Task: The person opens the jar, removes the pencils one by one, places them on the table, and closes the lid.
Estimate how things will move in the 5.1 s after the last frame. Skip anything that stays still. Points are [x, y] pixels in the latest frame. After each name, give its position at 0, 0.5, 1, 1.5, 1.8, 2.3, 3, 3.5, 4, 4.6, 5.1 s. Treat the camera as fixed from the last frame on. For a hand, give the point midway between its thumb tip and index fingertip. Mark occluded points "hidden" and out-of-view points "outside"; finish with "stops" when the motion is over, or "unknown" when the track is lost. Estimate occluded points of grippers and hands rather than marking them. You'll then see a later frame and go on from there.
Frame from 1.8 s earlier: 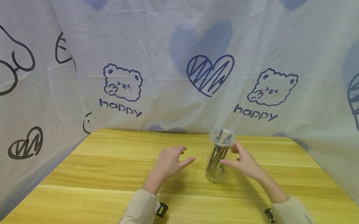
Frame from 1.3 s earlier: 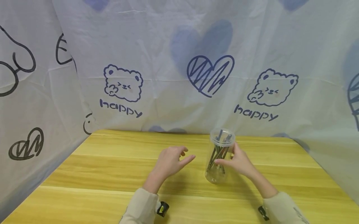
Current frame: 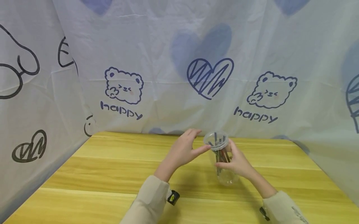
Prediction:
left hand: [204, 137] [216, 138] [215, 140] [214, 142] [214, 145] [216, 143] [215, 142] [214, 145] [217, 140] stops

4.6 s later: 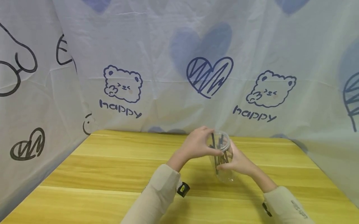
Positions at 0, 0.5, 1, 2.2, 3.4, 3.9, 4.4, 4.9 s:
clear plastic jar: [223, 161] [223, 161] [224, 161] [225, 161] [232, 162] stops
clear round jar lid: [219, 141] [220, 140] [220, 139] [221, 136] [216, 136] [209, 139] [208, 141] [210, 145]
left hand: [216, 140] [217, 141] [217, 137] [219, 133] [220, 132] [212, 136] [210, 139] [211, 143]
right hand: [216, 148] [217, 147] [217, 147] [218, 148] [227, 151] [228, 151] [234, 146] [242, 136]

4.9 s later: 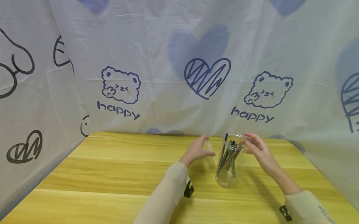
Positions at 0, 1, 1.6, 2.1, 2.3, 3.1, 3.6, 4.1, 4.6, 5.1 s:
clear round jar lid: [209, 146] [211, 153] [211, 156] [212, 157] stops
left hand: [209, 144] [211, 150] [209, 153] [210, 153] [209, 153] [209, 146] [211, 138] [219, 130] [226, 128] [227, 134]

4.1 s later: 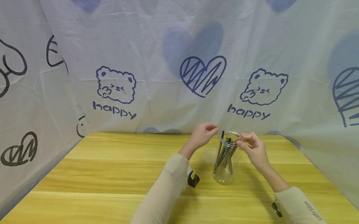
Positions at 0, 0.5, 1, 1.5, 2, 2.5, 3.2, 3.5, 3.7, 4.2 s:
blue striped pencil: [219, 151] [219, 151] [219, 151] [220, 153] [222, 153] [224, 150] [228, 147] [228, 147] [226, 143] [224, 133]
left hand: [216, 128] [222, 126] [223, 132] [222, 138] [224, 135] [222, 127] [224, 124] [224, 126] [220, 123] [219, 114]

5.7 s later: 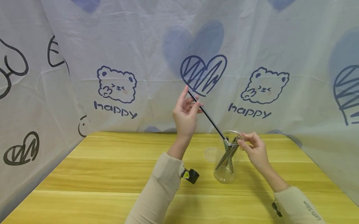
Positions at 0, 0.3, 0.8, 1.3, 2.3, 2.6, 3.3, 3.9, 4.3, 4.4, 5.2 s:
blue striped pencil: [208, 116] [209, 125] [209, 134] [208, 145] [210, 165] [209, 171] [208, 176] [209, 182] [208, 184] [209, 185] [209, 187]
left hand: [192, 95] [195, 101] [197, 110] [198, 121] [205, 139] [205, 144] [203, 151] [204, 159] [205, 161] [205, 162] [203, 157]

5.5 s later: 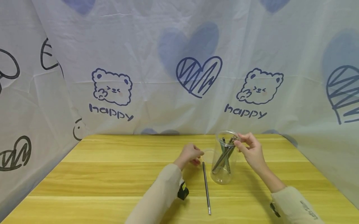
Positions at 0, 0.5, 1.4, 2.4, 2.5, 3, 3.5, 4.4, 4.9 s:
dark green pencil: [227, 156] [227, 156] [227, 156] [227, 156] [227, 156] [226, 156] [226, 154] [225, 145] [225, 143]
left hand: [200, 152] [205, 139] [215, 130] [223, 138] [223, 139] [224, 140] [225, 139] [219, 125] [221, 124]

